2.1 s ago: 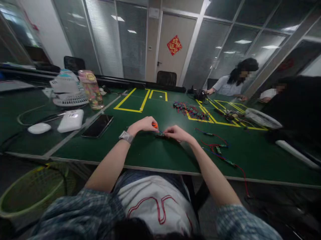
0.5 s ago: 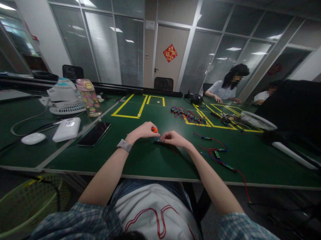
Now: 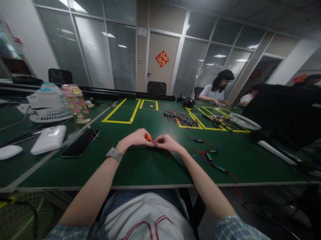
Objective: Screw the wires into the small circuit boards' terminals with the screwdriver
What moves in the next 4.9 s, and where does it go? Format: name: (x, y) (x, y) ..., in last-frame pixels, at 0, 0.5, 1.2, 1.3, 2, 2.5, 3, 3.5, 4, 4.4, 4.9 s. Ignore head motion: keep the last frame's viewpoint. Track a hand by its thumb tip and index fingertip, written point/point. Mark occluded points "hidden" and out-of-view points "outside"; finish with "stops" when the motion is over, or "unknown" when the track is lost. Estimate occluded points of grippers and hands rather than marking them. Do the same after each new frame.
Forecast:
orange-handled screwdriver: (148, 137) (148, 136) (149, 136) (149, 137) (153, 140) (153, 140) (151, 139) (152, 141) (150, 130) stops
small green circuit board with red and blue wires: (153, 143) (153, 143) (153, 143) (153, 144) (156, 143) (157, 143) (156, 141) (157, 142) (158, 132) stops
left hand: (153, 145)/(150, 144) (152, 143)/(150, 143) (152, 142)/(151, 143) (152, 142)/(152, 142) (153, 144)/(151, 144) (155, 144)/(152, 144) (151, 145)/(151, 146) (151, 147)/(151, 146) (154, 131)/(155, 131) (158, 130)/(154, 133) (157, 132)/(155, 134)
right hand: (155, 146)/(152, 146) (154, 146)/(153, 144) (155, 145)/(153, 144) (155, 145)/(153, 144) (156, 145)/(154, 144) (156, 144)/(154, 144) (157, 143)/(154, 142) (158, 142)/(154, 140) (160, 133)/(158, 136) (158, 133)/(157, 134) (157, 134)/(156, 134)

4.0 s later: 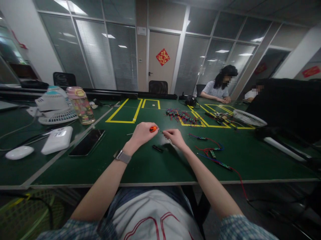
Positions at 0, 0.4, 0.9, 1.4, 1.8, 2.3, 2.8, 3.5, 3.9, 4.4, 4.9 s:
orange-handled screwdriver: (153, 129) (153, 128) (153, 129) (154, 128) (154, 128) (154, 128) (154, 128) (152, 128) (152, 129) (144, 124) (147, 128)
small green circuit board with red and blue wires: (161, 131) (161, 131) (161, 131) (160, 130) (161, 130) (161, 130) (161, 131) (166, 127) (165, 129) (157, 145) (156, 146)
left hand: (157, 130)/(158, 130) (160, 129)/(156, 132) (160, 130)/(158, 133) (159, 130)/(158, 132) (159, 130)/(158, 132) (160, 132)/(160, 132) (159, 131)/(158, 134) (159, 130)/(158, 132) (157, 132)/(157, 133) (148, 127)/(145, 128) (150, 133)/(149, 133)
right hand: (163, 132)/(161, 135) (161, 132)/(160, 133) (160, 133)/(159, 133) (161, 132)/(159, 132) (161, 131)/(160, 131) (161, 132)/(161, 131) (160, 135)/(159, 133) (166, 128)/(166, 127) (164, 131)/(164, 130) (159, 148)/(159, 147) (160, 149)/(157, 148)

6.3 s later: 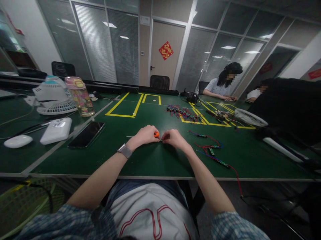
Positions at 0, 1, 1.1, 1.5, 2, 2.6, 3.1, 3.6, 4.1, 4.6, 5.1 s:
orange-handled screwdriver: (156, 134) (161, 105) (161, 104) (162, 102) (156, 102) (157, 102) (161, 100) (162, 101) (164, 102) (174, 96) (166, 101)
small green circuit board with red and blue wires: (223, 163) (223, 163) (223, 163) (223, 163) (223, 163) (223, 163) (223, 163) (223, 163) (220, 162) (218, 160) (171, 155)
left hand: (158, 141)/(158, 139) (162, 108)/(159, 106) unknown
right hand: (164, 142)/(161, 140) (171, 147)/(168, 143) (171, 148)/(168, 144) (174, 152)/(170, 148) (193, 148)/(189, 149) (186, 146)/(182, 149) (186, 147)/(182, 149) (186, 148)/(182, 149) (209, 146)/(205, 146) (224, 162)/(221, 160) (176, 157)/(174, 155)

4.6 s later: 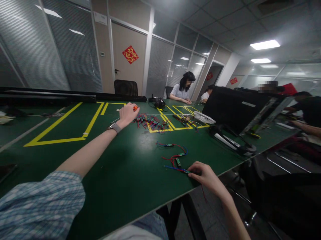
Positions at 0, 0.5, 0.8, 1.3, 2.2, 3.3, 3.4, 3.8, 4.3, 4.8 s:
orange-handled screwdriver: (135, 108) (118, 122) (102, 146) (119, 159) (115, 165) (114, 170) (115, 170) (117, 170) (120, 172) (119, 169)
small green circuit board with red and blue wires: (185, 171) (134, 189) (120, 185) (121, 186) (119, 186) (117, 188) stops
left hand: (139, 108)/(137, 109) (117, 108)/(122, 114) (101, 128)/(109, 138) (119, 145)/(123, 154) (122, 152)/(131, 151) (119, 160)/(132, 156) (119, 161)/(131, 155) (122, 163)/(130, 161) (126, 167)/(133, 166) (125, 166)/(131, 163)
right hand: (190, 174)/(188, 172) (139, 190)/(136, 189) (122, 189)/(119, 187) (122, 189)/(120, 187) (122, 189)/(121, 188) (121, 190)/(120, 191) (121, 190)/(120, 191) (120, 190)/(119, 190) (121, 190)/(118, 194) (120, 190)/(118, 194)

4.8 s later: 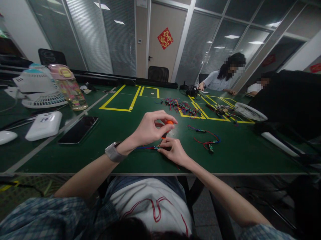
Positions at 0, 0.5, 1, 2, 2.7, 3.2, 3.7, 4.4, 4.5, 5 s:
orange-handled screwdriver: (168, 127) (161, 126) (165, 126) (167, 126) (164, 126) (165, 126) (163, 126) (158, 126) (157, 126) (161, 125)
left hand: (173, 125)/(177, 125) (172, 123)/(169, 124) (171, 119)/(177, 122) (172, 122)/(177, 126) (166, 124)/(175, 122) (168, 125)/(174, 124) (171, 126)/(169, 124) (165, 119)/(167, 118) (165, 119)/(166, 119) (165, 117)/(173, 116)
right hand: (159, 149)/(157, 151) (158, 149)/(157, 149) (158, 149)/(157, 149) (162, 150)/(160, 145) (162, 151)/(159, 144) (161, 151)/(159, 145) (161, 151)/(159, 146) (160, 151)/(155, 144) stops

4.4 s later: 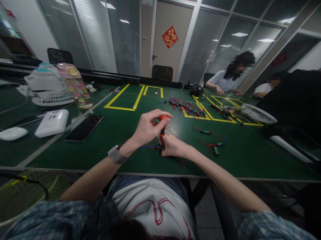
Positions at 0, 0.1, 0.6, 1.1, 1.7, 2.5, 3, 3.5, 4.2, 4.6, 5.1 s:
orange-handled screwdriver: (163, 127) (162, 127) (166, 126) (167, 127) (167, 128) (164, 125) (165, 125) (171, 129) (172, 128) stops
left hand: (170, 120)/(172, 119) (170, 120)/(171, 120) (170, 118)/(179, 116) (173, 119)/(178, 120) (172, 119)/(176, 122) (170, 120)/(172, 120) (167, 116)/(175, 116) (175, 123)/(185, 122) (173, 129)/(182, 126) (175, 129)/(181, 125) (179, 130)/(181, 124)
right hand: (164, 152)/(158, 144) (164, 152)/(158, 144) (164, 152)/(161, 144) (164, 151)/(161, 145) (164, 151)/(161, 145) (164, 151)/(159, 143) (164, 151)/(161, 143) (165, 150)/(162, 143) (164, 150)/(162, 145) (164, 150)/(161, 146) (162, 147)/(163, 138)

